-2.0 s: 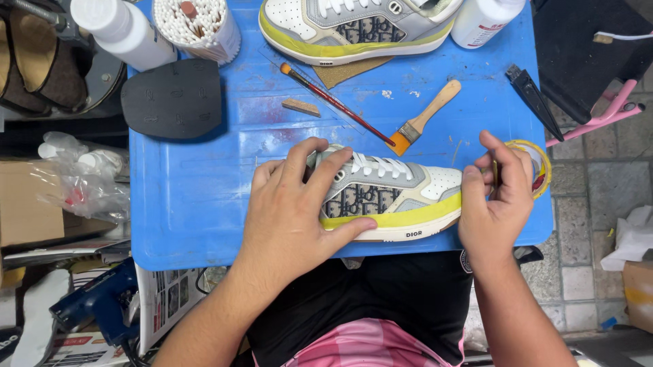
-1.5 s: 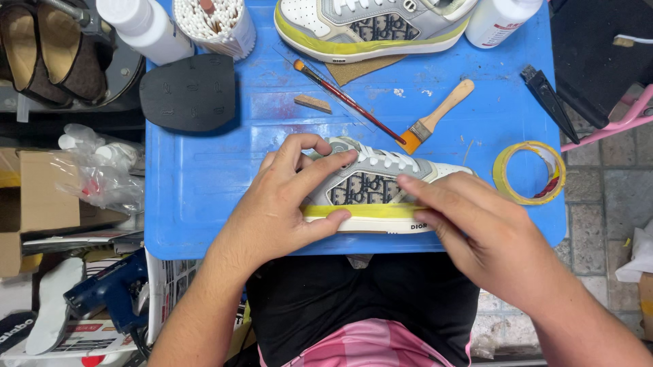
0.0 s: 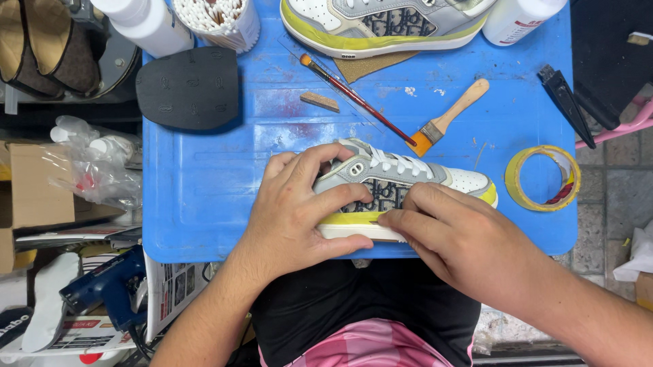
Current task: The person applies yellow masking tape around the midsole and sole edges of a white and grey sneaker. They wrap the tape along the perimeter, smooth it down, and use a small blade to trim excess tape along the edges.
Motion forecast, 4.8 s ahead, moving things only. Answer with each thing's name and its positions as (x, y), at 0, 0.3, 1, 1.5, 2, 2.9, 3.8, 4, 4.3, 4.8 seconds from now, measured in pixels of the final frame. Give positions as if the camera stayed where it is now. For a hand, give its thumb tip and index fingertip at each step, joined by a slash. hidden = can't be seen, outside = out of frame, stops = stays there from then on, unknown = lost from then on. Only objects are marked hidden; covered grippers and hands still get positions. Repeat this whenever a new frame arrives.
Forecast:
small blade with yellow-wrapped handle: (380, 221) (386, 223) (405, 224) (421, 226) (434, 221) (454, 216) (469, 221) (475, 218) (482, 214) (488, 212)
left hand: (370, 249)/(362, 198) (368, 248)/(363, 199) (370, 247)/(363, 198) (372, 248)/(363, 198) (370, 247)/(362, 196) (365, 243)/(366, 191) (424, 234)/(444, 172) (420, 234)/(443, 173) (412, 237)/(444, 174) (411, 239)/(445, 175)
right hand: (403, 244)/(386, 220) (409, 245)/(388, 220) (434, 245)/(415, 223) (445, 243)/(425, 224) (466, 234)/(442, 217) (490, 221)/(458, 209) (491, 222)/(481, 213) (497, 218)/(486, 210) (504, 215)/(492, 207) (511, 212)/(498, 206)

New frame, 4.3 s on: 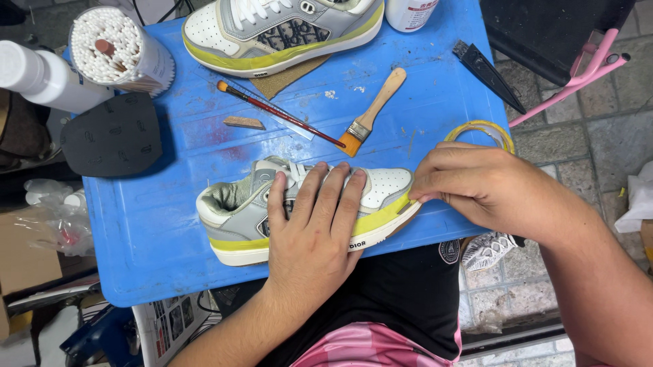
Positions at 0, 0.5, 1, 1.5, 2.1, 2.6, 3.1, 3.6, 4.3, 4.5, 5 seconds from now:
white and grey sneaker with yellow tape: (309, 211) (311, 213) (311, 214) (311, 215) (355, 213) (354, 215) (355, 208) (363, 209) (364, 211) (363, 211) (352, 213)
small blade with yellow-wrapped handle: (409, 204) (417, 200) (424, 191) (443, 184) (415, 235) (388, 283) (389, 319) (405, 321) (405, 323) (406, 324) (397, 323)
left hand: (356, 239)/(358, 174) (356, 241)/(360, 175) (358, 242)/(359, 176) (335, 229)/(358, 175) (353, 252)/(373, 237) (361, 282)/(366, 253) (386, 287)/(402, 258) (399, 292)/(413, 259) (396, 290)/(405, 256) (393, 287)/(403, 257) (384, 289)/(387, 256)
right hand: (430, 201)/(415, 195) (440, 196)/(422, 193) (443, 186)/(428, 185) (451, 182)/(452, 178) (433, 259)/(430, 249) (404, 295)/(403, 285) (406, 337)/(404, 318) (416, 338)/(414, 323) (424, 343)/(418, 327) (425, 344)/(420, 330) (419, 337)/(410, 329)

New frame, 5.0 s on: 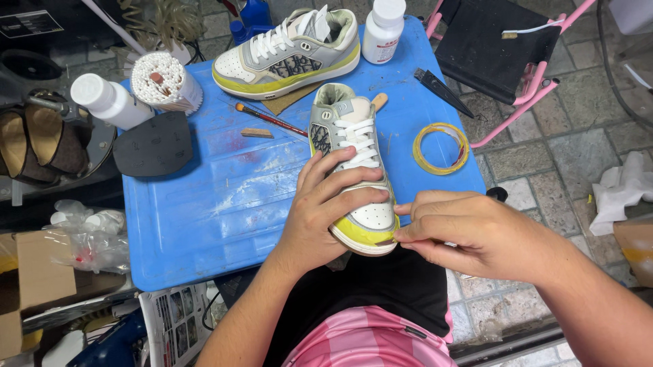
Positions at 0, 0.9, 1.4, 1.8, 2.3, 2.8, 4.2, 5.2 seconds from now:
white and grey sneaker with yellow tape: (354, 167) (346, 167) (325, 164) (314, 161) (312, 160) (322, 170) (326, 169) (329, 268)
small blade with yellow-wrapped handle: (394, 241) (383, 242) (341, 239) (326, 237) (326, 233) (314, 241) (317, 234) (331, 218)
left hand: (383, 231)/(383, 196) (373, 233)/(369, 200) (355, 240)/(348, 205) (347, 237)/(336, 209) (347, 238)/(332, 210) (342, 251)/(320, 219) (338, 256)/(315, 226) (250, 202)/(290, 204)
right hand: (411, 251)/(404, 242) (404, 250)/(391, 242) (364, 247)/(347, 232) (352, 243)/(330, 228) (353, 242)/(329, 226) (345, 248)/(318, 231) (346, 238)/(318, 225) (351, 229)/(338, 212)

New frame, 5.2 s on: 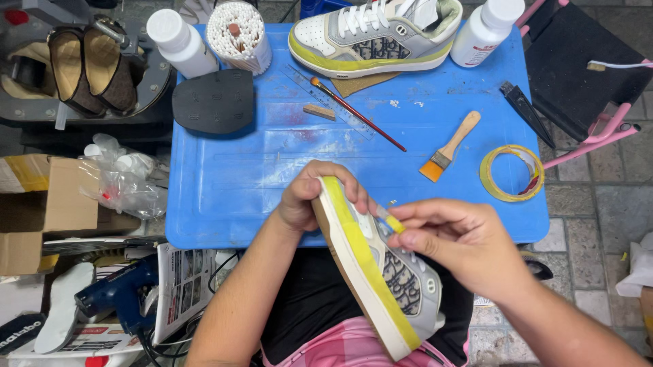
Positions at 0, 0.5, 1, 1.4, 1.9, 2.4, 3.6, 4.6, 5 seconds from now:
white and grey sneaker with yellow tape: (382, 273) (364, 285) (368, 278) (365, 280) (366, 280) (366, 281) (371, 280) (376, 275) (385, 270)
small blade with yellow-wrapped handle: (391, 220) (387, 252) (381, 258) (365, 256) (366, 254) (364, 256) (371, 265) (376, 265) (383, 231)
left hand: (315, 185)/(351, 196) (360, 186)/(365, 212) (357, 209)/(381, 216) (355, 210)/(379, 216) (358, 206)/(381, 213) (358, 203)/(381, 213) (365, 205)/(387, 213) (372, 196)/(391, 211) (373, 165)/(391, 186)
right hand: (412, 237)/(398, 215) (393, 265)/(391, 251) (384, 276)/(384, 248) (368, 277)/(368, 253) (367, 275)/(367, 258) (366, 277)/(366, 262) (374, 284)/(373, 269) (378, 284)/(377, 274) (391, 251)/(388, 237)

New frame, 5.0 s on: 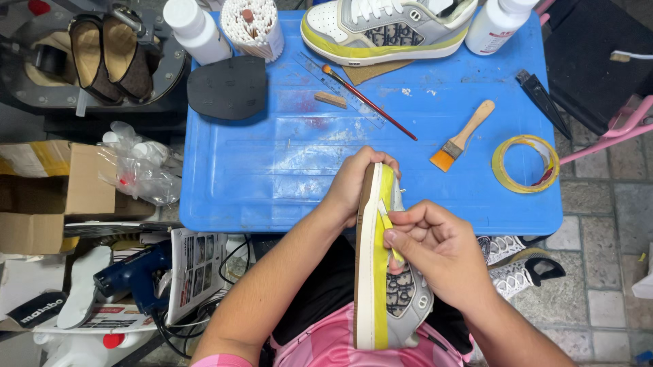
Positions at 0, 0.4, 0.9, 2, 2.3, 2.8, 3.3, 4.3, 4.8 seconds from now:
white and grey sneaker with yellow tape: (388, 259) (386, 261) (384, 261) (382, 261) (381, 262) (381, 261) (380, 260) (388, 232) (387, 227)
small blade with yellow-wrapped handle: (386, 219) (391, 239) (383, 241) (381, 245) (380, 247) (380, 253) (380, 259) (394, 220) (388, 211)
left hand: (377, 153)/(395, 174) (380, 164)/(400, 183) (377, 165)/(397, 183) (375, 166)/(396, 185) (375, 167)/(396, 186) (375, 165)/(396, 183) (375, 165)/(397, 184) (381, 180)/(388, 123) (376, 173)/(384, 121)
right hand: (394, 240)/(390, 226) (395, 259)/(395, 244) (385, 259)/(387, 249) (383, 266)/(382, 255) (383, 269)/(382, 258) (382, 271)/(384, 265) (382, 279)/(384, 270) (402, 231)/(399, 232) (396, 219)/(395, 223)

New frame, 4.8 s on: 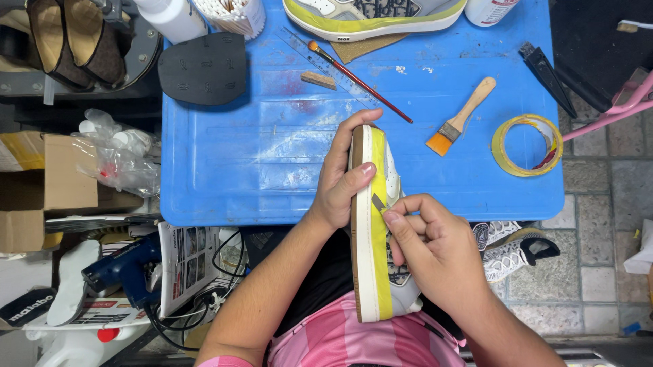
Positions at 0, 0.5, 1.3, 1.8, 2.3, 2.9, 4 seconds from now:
small blade with yellow-wrapped handle: (383, 209) (383, 212) (380, 219) (380, 225) (380, 228) (381, 231) (388, 225)
left hand: (370, 171)/(377, 113) (373, 176)/(378, 115) (370, 177)/(379, 118) (372, 174)/(379, 116) (374, 175)/(382, 115) (376, 169)/(382, 113) (377, 155)/(378, 107)
right hand: (391, 218)/(390, 221) (387, 226)/(389, 229) (385, 232)/(392, 243) (385, 237)/(393, 247) (383, 240)/(395, 251) (386, 243)/(400, 251) (394, 235)/(401, 247)

